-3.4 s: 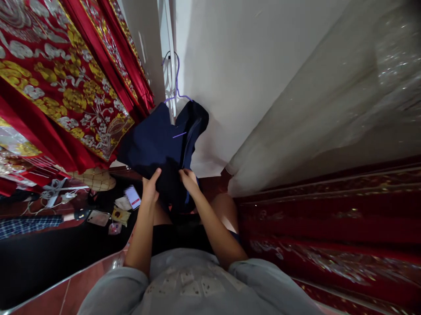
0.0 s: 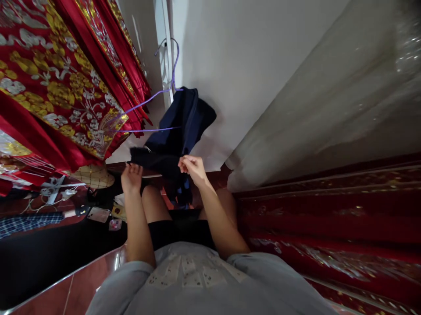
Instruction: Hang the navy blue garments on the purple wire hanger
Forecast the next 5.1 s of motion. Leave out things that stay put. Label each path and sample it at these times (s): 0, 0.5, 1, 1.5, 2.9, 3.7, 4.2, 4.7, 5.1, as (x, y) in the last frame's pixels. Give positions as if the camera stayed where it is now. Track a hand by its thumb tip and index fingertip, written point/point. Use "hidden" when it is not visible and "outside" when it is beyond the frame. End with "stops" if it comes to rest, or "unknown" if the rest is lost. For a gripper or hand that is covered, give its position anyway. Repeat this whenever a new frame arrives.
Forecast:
navy blue garment: (179, 140) (177, 178) (181, 168) (182, 160) (195, 147) (196, 138) (178, 181) (164, 169) (180, 139)
purple wire hanger: (168, 98) (168, 98) (168, 98) (197, 97) (176, 87) (177, 78) (145, 119) (141, 130) (161, 50)
left hand: (124, 155)/(131, 165) (165, 150)/(166, 147) (172, 180)/(170, 180) (142, 145)/(141, 147) (149, 104)/(151, 112) (156, 114)/(153, 99) (153, 123)/(166, 139) (141, 125)/(138, 129) (146, 121)/(150, 109)
right hand: (180, 158)/(179, 166) (173, 157)/(170, 162) (180, 129)/(181, 134) (209, 124)/(220, 131) unknown

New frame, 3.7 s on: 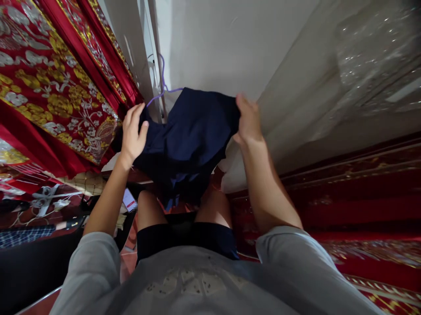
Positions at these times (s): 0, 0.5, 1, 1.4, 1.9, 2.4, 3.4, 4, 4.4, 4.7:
navy blue garment: (185, 143) (170, 182) (157, 172) (171, 143) (174, 148) (167, 145) (170, 143) (164, 143) (170, 143) (169, 148)
purple wire hanger: (164, 93) (138, 126) (135, 136) (149, 71) (153, 101) stops
left hand: (149, 122)/(146, 109) (146, 130)/(159, 144) (135, 132)/(133, 136) (139, 128)/(142, 117) (172, 173)/(169, 179) (177, 176)/(162, 163) (171, 181)/(175, 180) (176, 178)/(176, 180) (167, 150)/(169, 148) (161, 124)/(158, 106)
right hand: (241, 92)/(221, 103) (182, 168)/(170, 163) (185, 142)/(187, 143) (212, 83)/(207, 97) (209, 135)/(210, 133) (176, 173)/(177, 172) (179, 172)/(182, 177) (170, 118)/(174, 127) (178, 97)/(179, 113) (169, 107)/(175, 119)

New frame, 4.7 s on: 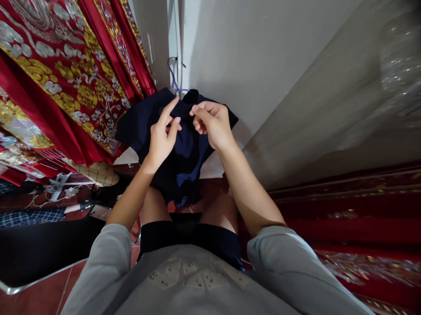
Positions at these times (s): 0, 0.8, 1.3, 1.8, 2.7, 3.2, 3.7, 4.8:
navy blue garment: (184, 144) (172, 148) (195, 151) (191, 180) (177, 160) (192, 145) (190, 146) (176, 151)
purple wire hanger: (178, 89) (178, 89) (178, 89) (178, 89) (185, 103) (178, 98) (176, 98) (199, 97)
right hand: (190, 103)/(194, 116) (179, 145)/(183, 149) (186, 174)/(187, 171) (188, 160)/(186, 156) (205, 132)/(204, 133) (228, 111)/(231, 118) unknown

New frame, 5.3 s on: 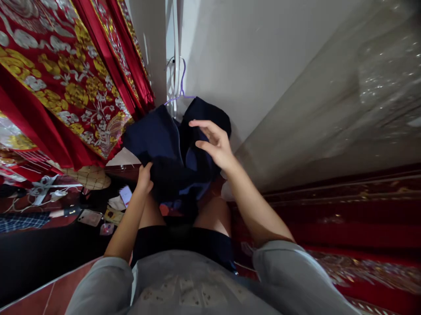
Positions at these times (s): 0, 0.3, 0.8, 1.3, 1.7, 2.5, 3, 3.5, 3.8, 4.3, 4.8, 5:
navy blue garment: (176, 153) (170, 149) (181, 147) (177, 144) (178, 143) (174, 146) (185, 150) (176, 184) (189, 173) (178, 169) (177, 161) (175, 161)
purple wire hanger: (181, 97) (181, 97) (181, 97) (181, 97) (181, 97) (181, 97) (181, 97) (181, 97) (181, 97) (181, 97) (198, 104) (197, 106)
left hand: (153, 161)/(152, 160) (159, 168)/(158, 169) (177, 185)/(178, 180) (180, 180)/(183, 180) (180, 163)/(183, 155) unknown
right hand: (192, 143)/(191, 130) (174, 165)/(180, 169) (175, 174)/(179, 184) (183, 152)/(185, 160) (185, 112)/(188, 127) (179, 149)/(183, 156) (179, 165)/(180, 162) (180, 156)/(180, 156) (187, 142)/(185, 142) (194, 134)/(201, 140) (200, 133)/(210, 140) (196, 136)/(205, 142)

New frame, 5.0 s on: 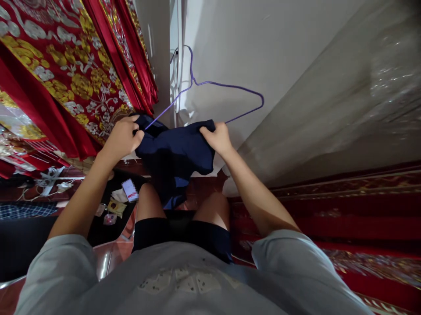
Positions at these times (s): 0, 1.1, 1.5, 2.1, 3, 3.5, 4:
navy blue garment: (176, 153) (186, 150) (191, 143) (185, 146) (177, 136) (182, 145) (175, 136)
purple wire hanger: (199, 96) (181, 93) (186, 93) (160, 74) (153, 66) (173, 94) (173, 94)
left hand: (142, 130)/(142, 134) (154, 103)/(159, 97) (144, 115)/(148, 112) (162, 100)/(172, 103) (140, 116)/(142, 106) (167, 162)/(166, 164) (174, 166)/(157, 150)

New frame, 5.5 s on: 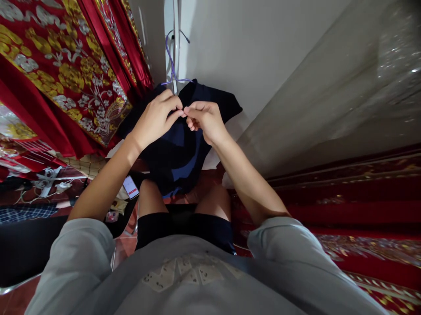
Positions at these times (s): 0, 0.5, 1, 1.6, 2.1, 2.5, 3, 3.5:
navy blue garment: (181, 140) (174, 129) (181, 128) (181, 163) (173, 157) (172, 158) (189, 132) (187, 137)
purple wire hanger: (174, 81) (174, 81) (174, 81) (174, 81) (174, 81) (184, 89) (176, 73) (172, 82)
left hand: (182, 114)/(179, 113) (141, 88)/(150, 96) (159, 143)/(161, 153) (176, 148)/(181, 146) (139, 158)/(137, 164) (145, 112)/(147, 106) (130, 95)/(133, 96) (142, 104)/(140, 103)
right hand: (180, 106)/(187, 116) (180, 137)/(181, 142) (181, 138)/(182, 143) (178, 140)/(175, 137) (188, 122)/(195, 124) (191, 123)/(195, 128) unknown

